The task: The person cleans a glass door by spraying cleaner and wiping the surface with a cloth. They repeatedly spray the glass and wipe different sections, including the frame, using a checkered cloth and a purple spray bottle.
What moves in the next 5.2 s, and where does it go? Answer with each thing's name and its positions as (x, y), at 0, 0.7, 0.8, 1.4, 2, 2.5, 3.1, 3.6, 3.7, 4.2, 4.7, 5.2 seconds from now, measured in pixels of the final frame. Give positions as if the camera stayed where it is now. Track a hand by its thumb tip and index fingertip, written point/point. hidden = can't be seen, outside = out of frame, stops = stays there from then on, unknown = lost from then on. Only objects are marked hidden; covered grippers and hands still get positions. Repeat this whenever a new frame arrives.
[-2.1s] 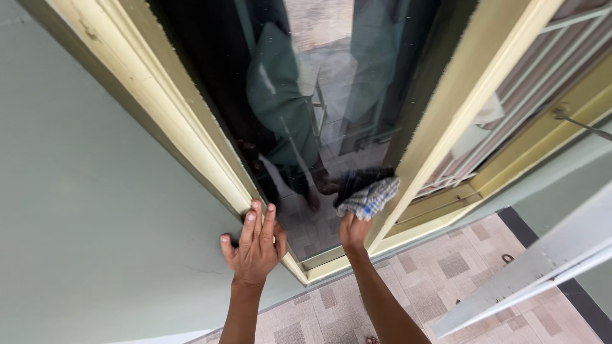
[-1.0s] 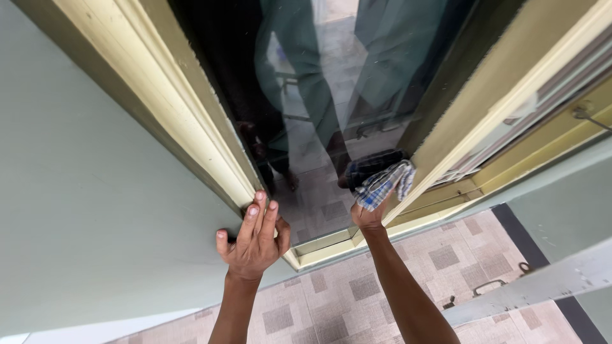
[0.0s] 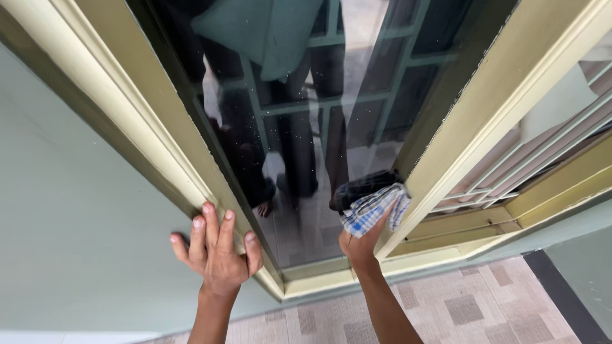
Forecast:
blue and white checkered cloth: (375, 208) (459, 47) (439, 74) (440, 20) (197, 19) hidden outside (367, 67) (280, 78) (375, 149) (374, 169) (403, 93)
left hand: (248, 231)/(226, 209) (164, 163)/(157, 127) (129, 120)/(105, 78) outside outside outside outside (133, 220)/(69, 179) (126, 218)/(66, 176) (158, 221)/(117, 187) (190, 210)/(163, 186) (185, 216)/(156, 196)
right hand: (346, 214)/(368, 191) (417, 81)/(487, 18) (399, 98)/(459, 42) (399, 49)/outside (189, 112)/(125, 14) unknown

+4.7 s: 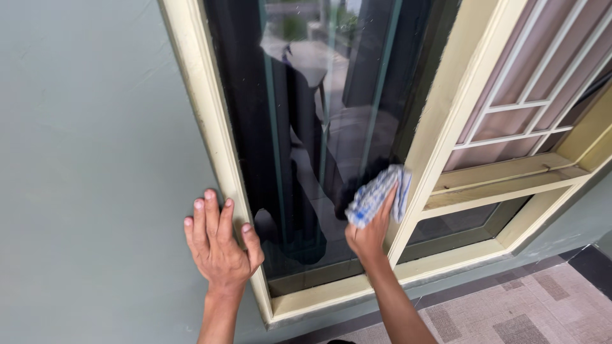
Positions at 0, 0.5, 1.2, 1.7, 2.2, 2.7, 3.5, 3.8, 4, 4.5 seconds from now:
blue and white checkered cloth: (379, 196) (392, 136) (289, 213) (294, 236) (285, 209) (357, 237) (370, 223) (358, 251) (356, 265) (323, 292)
left hand: (241, 222)/(227, 200) (236, 227)/(222, 208) (249, 241)/(231, 222) (255, 259)/(241, 237) (242, 257)/(223, 237) (234, 249)/(214, 230) (231, 262)/(211, 249) (241, 272)/(220, 262) (248, 272)/(230, 264) (293, 280)/(281, 270)
right hand: (354, 208)/(371, 183) (363, 163)/(395, 129) (269, 234)/(271, 209) (279, 259)/(275, 235) (256, 240)/(270, 207) (325, 255)/(361, 235) (341, 236)/(378, 218) (335, 258)/(353, 238) (334, 279)/(342, 265) (309, 314)/(304, 296)

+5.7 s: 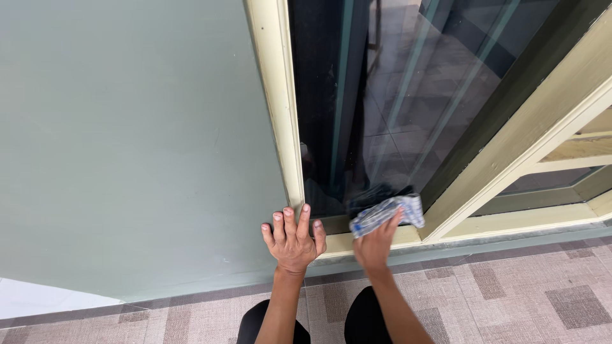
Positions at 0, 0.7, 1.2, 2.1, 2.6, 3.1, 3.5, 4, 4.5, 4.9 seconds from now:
blue and white checkered cloth: (386, 214) (383, 206) (462, 97) outside outside (426, 32) (464, 188) (581, 257) outside outside
left hand: (315, 220)/(304, 205) (337, 219)/(326, 204) (372, 240)/(351, 223) outside outside (362, 7)/outside (449, 172)/(426, 164) (562, 231)/(541, 237) outside outside
right hand: (361, 222)/(371, 206) (371, 224)/(370, 208) (430, 131)/(449, 93) outside outside (418, 63)/(414, 28) (477, 184)/(461, 176) outside/(586, 252) outside outside

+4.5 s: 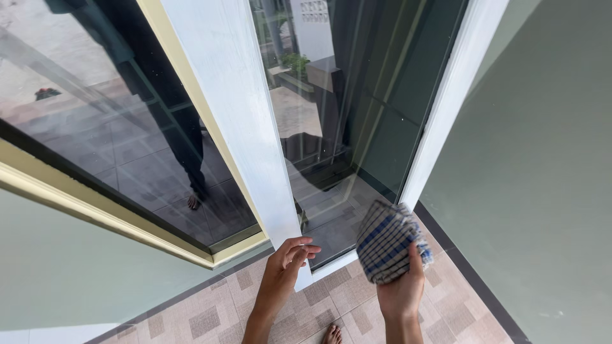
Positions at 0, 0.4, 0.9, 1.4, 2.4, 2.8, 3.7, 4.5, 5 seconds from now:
blue and white checkered cloth: (390, 242) (337, 180) (307, 130) (301, 224) (341, 306) outside outside outside outside
left hand: (306, 249)/(312, 243) (273, 248)/(284, 241) (239, 244)/(253, 235) (243, 247)/(246, 232) (310, 301)/(299, 276) outside outside outside outside
right hand: (415, 250)/(400, 236) (313, 201)/(341, 179) (270, 161)/(294, 126) (277, 239)/(292, 216) (363, 308)/(352, 299) outside outside outside outside

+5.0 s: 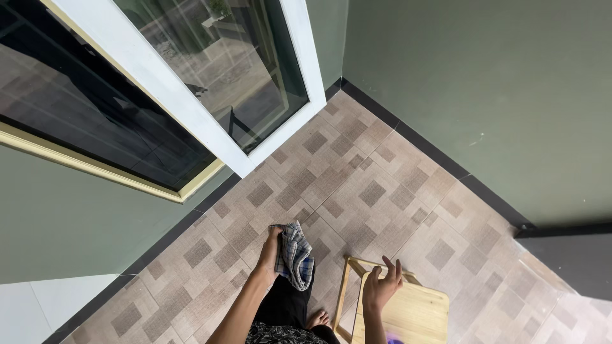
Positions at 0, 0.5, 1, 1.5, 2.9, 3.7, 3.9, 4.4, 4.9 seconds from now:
blue and white checkered cloth: (295, 255) (305, 177) (283, 157) (272, 130) (212, 78) (209, 79) (213, 76) (215, 69) (219, 67)
white-framed glass window sash: (225, 67) (225, 67) (225, 67) (225, 67) (39, 15) (35, 47) (34, 51) (32, 22) (31, 28)
left hand: (279, 228)/(292, 237) (294, 146)/(303, 163) (277, 127)/(287, 141) (249, 126)/(263, 125) (203, 96)/(197, 82) (203, 96)/(196, 84) (205, 94)/(198, 82) (203, 88)/(198, 77) (207, 84)/(202, 73)
right hand: (378, 267)/(383, 257) (370, 156)/(360, 154) (306, 11)/(298, 12) (203, 16)/(195, 31) outside (135, 35)/(135, 43) (131, 37)/(137, 50) (154, 26)/(159, 24) outside/(155, 6)

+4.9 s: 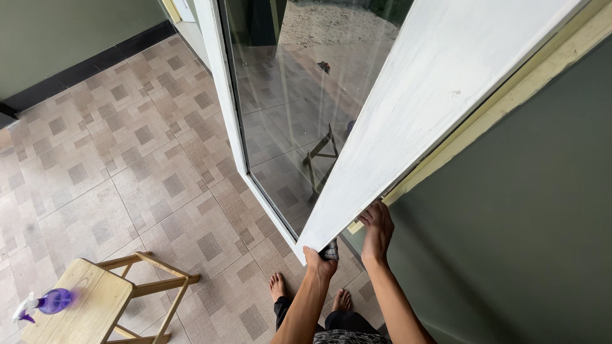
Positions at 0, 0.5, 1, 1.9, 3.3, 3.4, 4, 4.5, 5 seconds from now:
blue and white checkered cloth: (329, 250) (335, 259) (306, 266) (277, 231) (186, 263) (158, 286) outside outside outside
white-framed glass window sash: (316, 105) (335, 117) (284, 137) (260, 127) (260, 182) (260, 182) (260, 182) hidden hidden
left hand: (310, 236)/(323, 231) (313, 248)/(333, 236) (286, 243)/(297, 253) (263, 203)/(272, 214) (176, 262)/(187, 260) (153, 288)/(166, 285) outside outside outside
right hand: (377, 206)/(374, 199) (325, 251)/(358, 230) (316, 241)/(340, 238) (310, 219)/(300, 243) (203, 251)/(212, 240) (174, 277)/(181, 266) outside outside outside

